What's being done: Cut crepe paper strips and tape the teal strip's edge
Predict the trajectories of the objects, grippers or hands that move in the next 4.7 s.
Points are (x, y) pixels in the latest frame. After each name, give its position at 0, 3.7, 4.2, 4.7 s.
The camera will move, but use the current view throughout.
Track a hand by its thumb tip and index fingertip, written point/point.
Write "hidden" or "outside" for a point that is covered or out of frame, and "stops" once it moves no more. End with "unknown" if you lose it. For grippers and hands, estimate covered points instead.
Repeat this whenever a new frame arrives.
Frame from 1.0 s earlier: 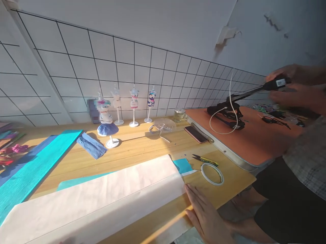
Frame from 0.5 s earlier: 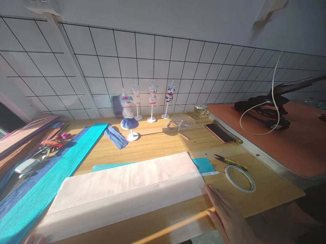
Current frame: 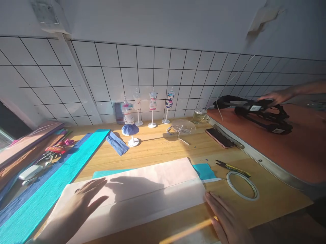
pale pink crepe paper sheet: (130, 199) (114, 194) (118, 194) (123, 191)
left hand: (104, 202)/(105, 183) (112, 185)/(110, 180) (106, 189)/(103, 184) (98, 193)/(94, 197)

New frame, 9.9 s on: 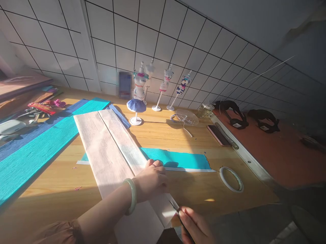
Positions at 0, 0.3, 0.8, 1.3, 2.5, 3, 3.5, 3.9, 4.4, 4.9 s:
yellow and black thread snips: hidden hidden hidden hidden (175, 207) (171, 199) (172, 198) (171, 198) (184, 205) (198, 214)
left hand: (170, 190)/(163, 189) (169, 191)/(162, 189) (171, 192)/(162, 189) (170, 192)/(162, 189) (165, 183)/(157, 186) unknown

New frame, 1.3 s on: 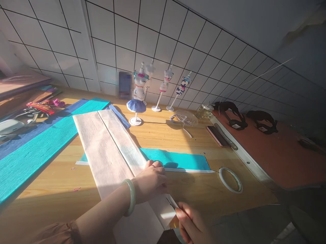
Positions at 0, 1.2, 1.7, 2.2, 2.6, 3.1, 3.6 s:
yellow and black thread snips: hidden (175, 208) (171, 200) (171, 199) (171, 199) (183, 206) (198, 215)
left hand: (170, 193)/(162, 190) (165, 184)/(156, 187) unknown

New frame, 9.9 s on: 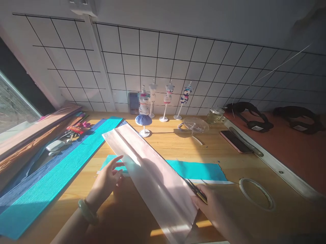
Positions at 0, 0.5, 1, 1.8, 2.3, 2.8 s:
pale pink crepe paper sheet: (151, 175) (227, 162) (124, 143) (112, 194) (112, 190) (138, 182)
yellow and black thread snips: (198, 192) (198, 161) hidden (142, 169) (122, 165) (149, 151)
left hand: (125, 169)/(123, 158) (129, 162)/(133, 163) (103, 178)/(114, 181) (93, 201)/(100, 196) (96, 201)/(101, 191) (124, 190)/(129, 179)

